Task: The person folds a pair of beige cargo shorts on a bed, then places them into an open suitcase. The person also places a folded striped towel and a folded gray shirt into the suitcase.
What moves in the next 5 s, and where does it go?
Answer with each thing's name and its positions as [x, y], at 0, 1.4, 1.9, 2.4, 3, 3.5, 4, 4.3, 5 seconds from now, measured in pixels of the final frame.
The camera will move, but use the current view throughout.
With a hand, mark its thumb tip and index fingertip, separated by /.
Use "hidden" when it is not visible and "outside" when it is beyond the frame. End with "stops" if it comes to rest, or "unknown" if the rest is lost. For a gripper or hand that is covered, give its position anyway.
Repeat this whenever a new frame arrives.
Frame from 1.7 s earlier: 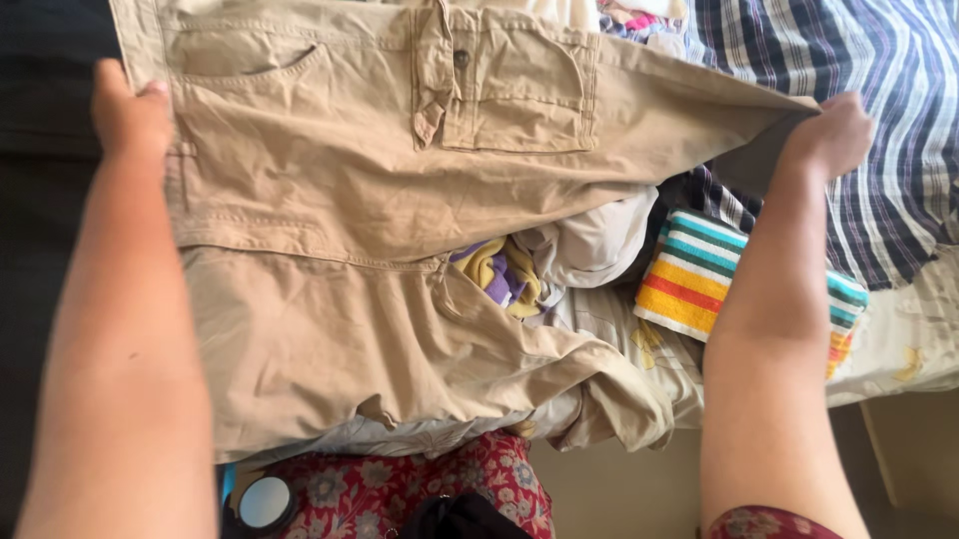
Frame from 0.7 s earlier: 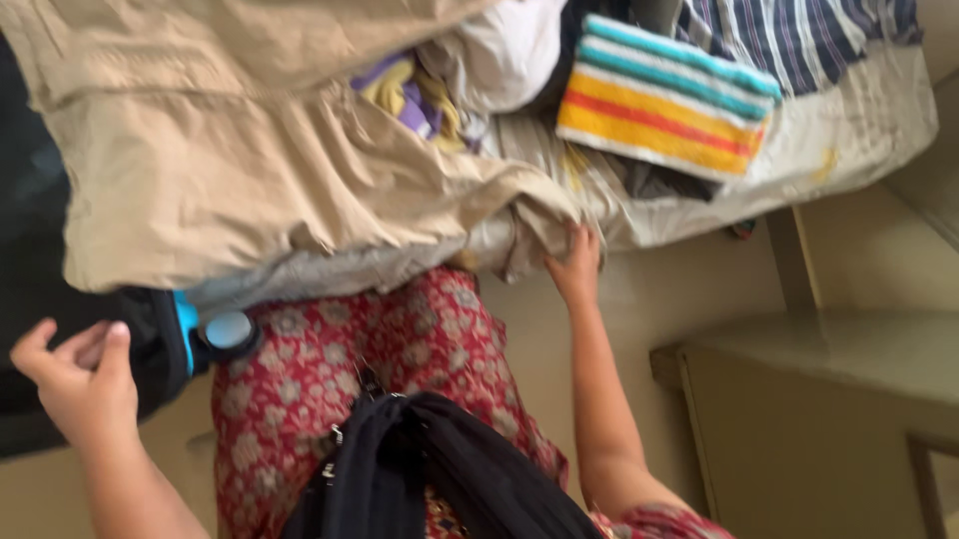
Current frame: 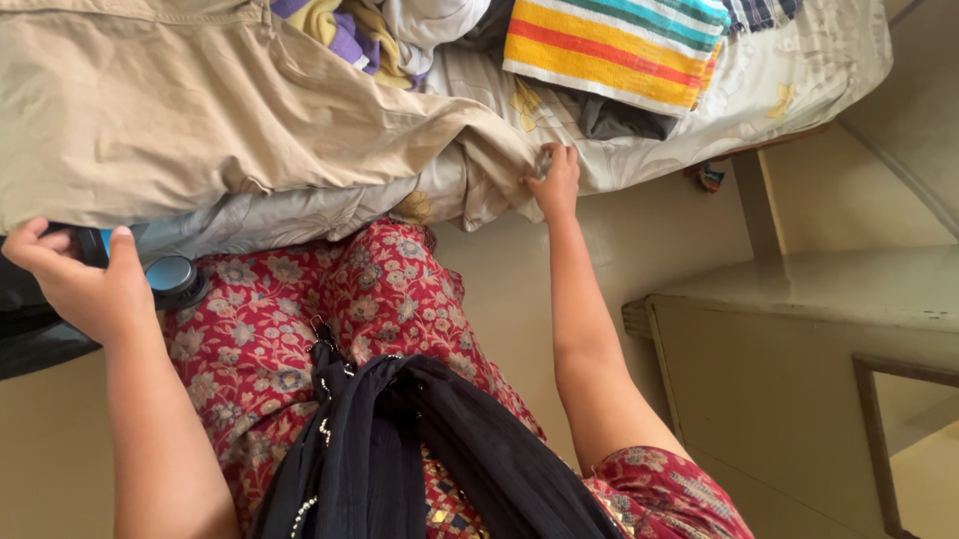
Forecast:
beige cargo pants: [225, 82] [237, 91] [246, 93] [233, 88] [258, 92] [258, 91] [260, 92] [251, 91] [261, 95]
left hand: [127, 252]/[52, 233] [136, 246]/[94, 214] [136, 246]/[100, 220] [127, 260]/[92, 231] [362, 194]/[373, 198] [367, 196]/[325, 160] [340, 168]/[352, 179] [339, 198]/[349, 205] [333, 241]/[338, 247]
right hand: [524, 183]/[546, 152] [596, 133]/[596, 133] [606, 125]/[606, 131] [564, 158]/[578, 131] [530, 197]/[561, 187] [567, 129]/[606, 98] [562, 132]/[590, 119] [562, 153]/[585, 122] [619, 200]/[601, 192]

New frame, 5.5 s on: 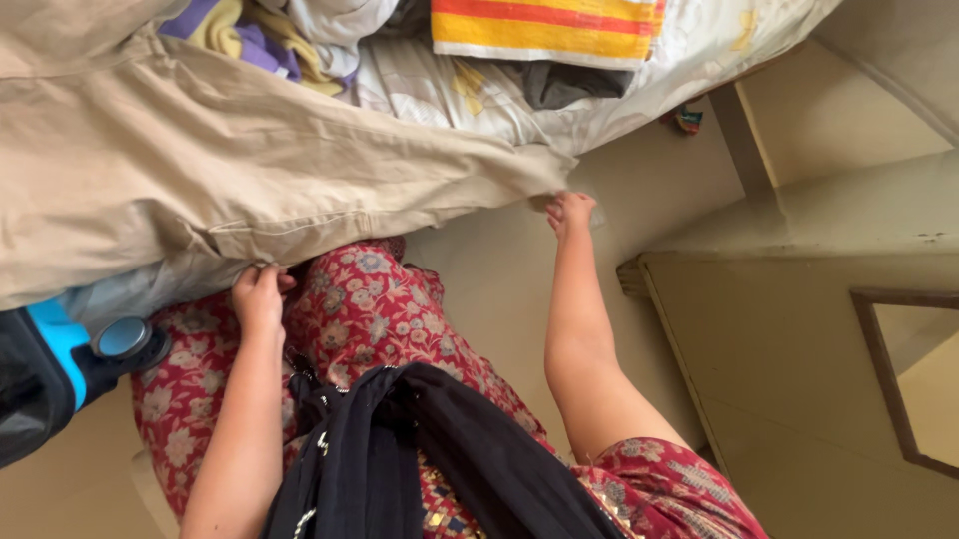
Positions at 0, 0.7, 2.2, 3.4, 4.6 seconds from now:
beige cargo pants: [172, 120] [186, 148] [188, 151] [239, 156] [208, 164]
left hand: [275, 265]/[282, 272] [356, 280]/[346, 284] [411, 298]/[406, 298] [421, 294]/[418, 293] [418, 275]/[413, 276]
right hand: [560, 194]/[574, 194] [520, 170]/[519, 154] [616, 47]/[610, 37] [632, 37]/[640, 37] [610, 9]/outside

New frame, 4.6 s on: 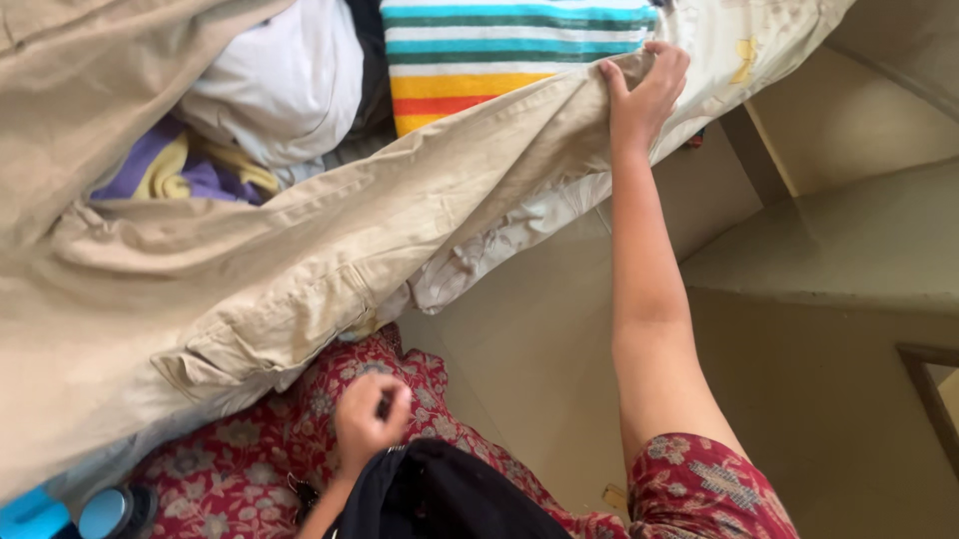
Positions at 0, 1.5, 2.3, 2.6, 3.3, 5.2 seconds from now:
beige cargo pants: [165, 269] [233, 236] [71, 273] [51, 248] [30, 272] outside
left hand: [403, 387]/[398, 388] [183, 200]/[161, 189] [13, 468]/[35, 442] outside outside outside
right hand: [599, 60]/[649, 45] [636, 82]/[642, 68] [393, 306]/[397, 301] [309, 388]/[309, 380] [379, 329]/[388, 311] outside

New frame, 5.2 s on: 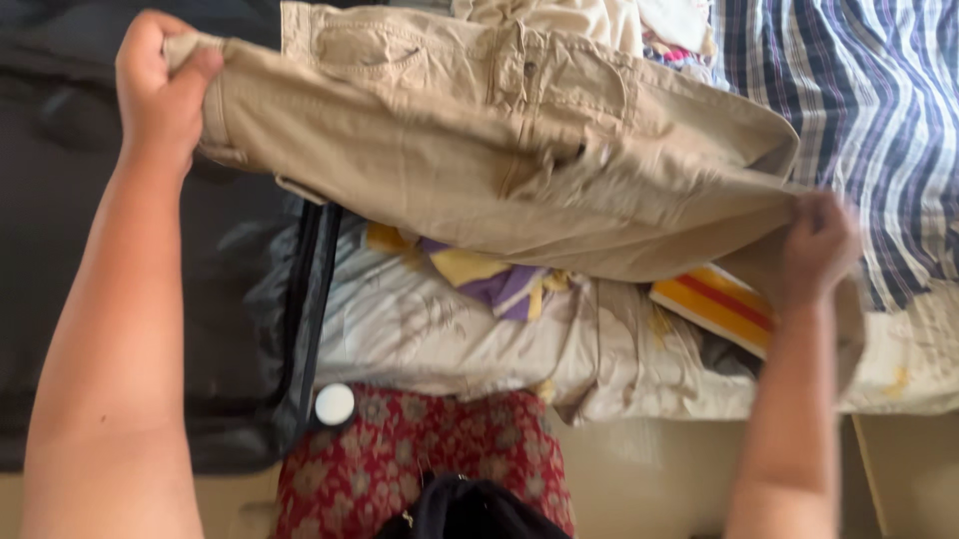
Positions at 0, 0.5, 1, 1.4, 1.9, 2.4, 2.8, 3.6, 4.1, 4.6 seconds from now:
beige cargo pants: [494, 157] [508, 146] [498, 122] [498, 129] [481, 157] [449, 243] [444, 245] [456, 237] [435, 275] [445, 258]
right hand: [812, 214]/[802, 212] [750, 82]/[756, 82] [655, 173]/[687, 159] [542, 235]/[562, 210] [554, 251]/[543, 248] [537, 314]/[530, 319] [535, 315]/[529, 320] [500, 389]/[506, 388] stops

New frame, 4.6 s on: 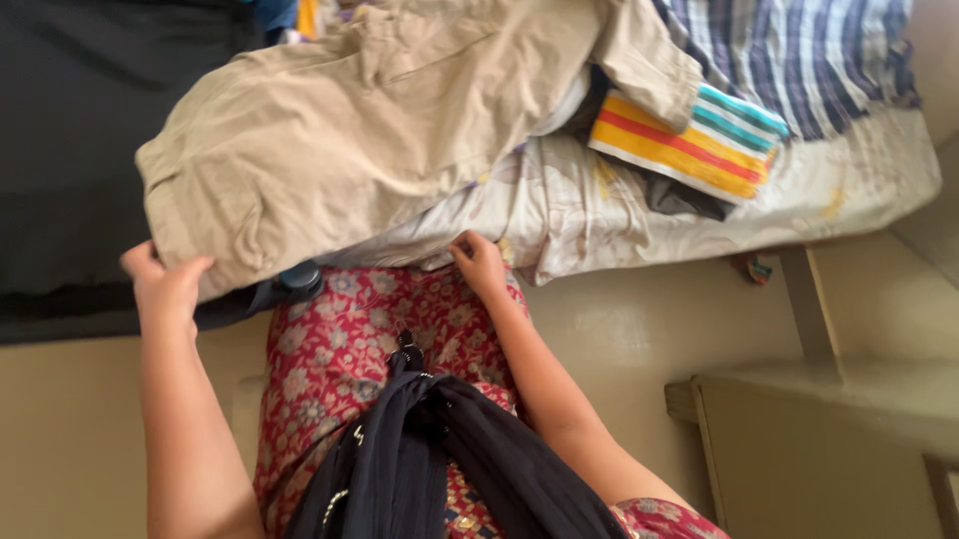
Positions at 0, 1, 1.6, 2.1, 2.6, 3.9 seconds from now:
beige cargo pants: [382, 127] [414, 123] [465, 89] [464, 67] [423, 102] [476, 46]
left hand: [208, 256]/[161, 238] [394, 200]/[363, 158] [393, 103]/[363, 51] [529, 51]/[520, 29] [471, 80]/[467, 72] outside
right hand: [451, 248]/[458, 246] [684, 108]/[698, 117] [825, 5]/[828, 13] [583, 54]/[585, 38] [651, 60]/[679, 31] [763, 4]/outside

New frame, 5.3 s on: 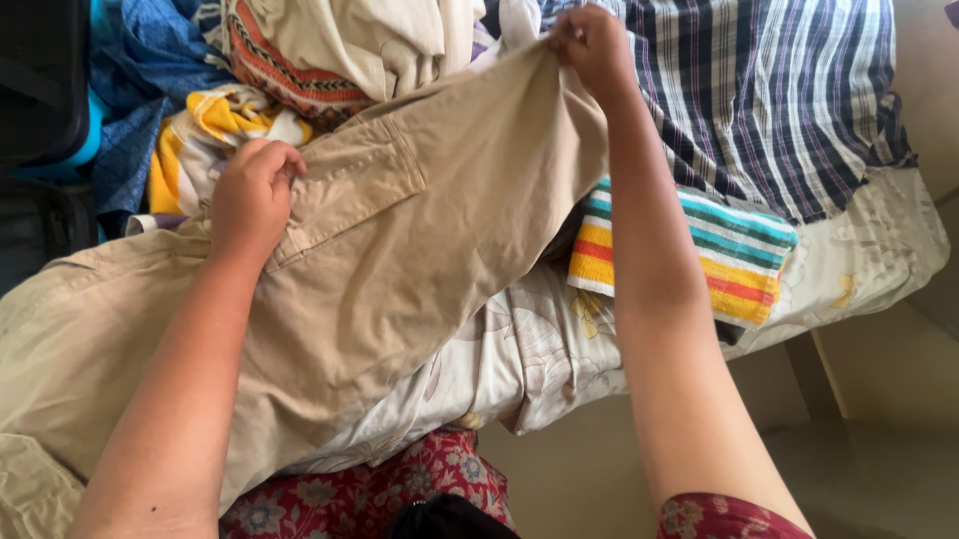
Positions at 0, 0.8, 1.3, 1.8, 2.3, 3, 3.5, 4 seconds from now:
beige cargo pants: [337, 284] [332, 281] [351, 262] [346, 263] [359, 270] [360, 275] [357, 269] [311, 240]
left hand: [293, 167]/[293, 167] [296, 171]/[279, 176] [302, 172]/[284, 177] [308, 177]/[291, 183] [300, 195]/[284, 206] [306, 194]/[289, 204] [305, 187]/[288, 190] [425, 143]/[443, 138]
right hand: [554, 43]/[555, 38] [603, 77]/[622, 73] [606, 139]/[609, 148] [618, 111]/[631, 125] [680, 65]/[687, 61] [624, 124]/[611, 138] [694, 102]/[694, 97] [557, 207]/[564, 205]

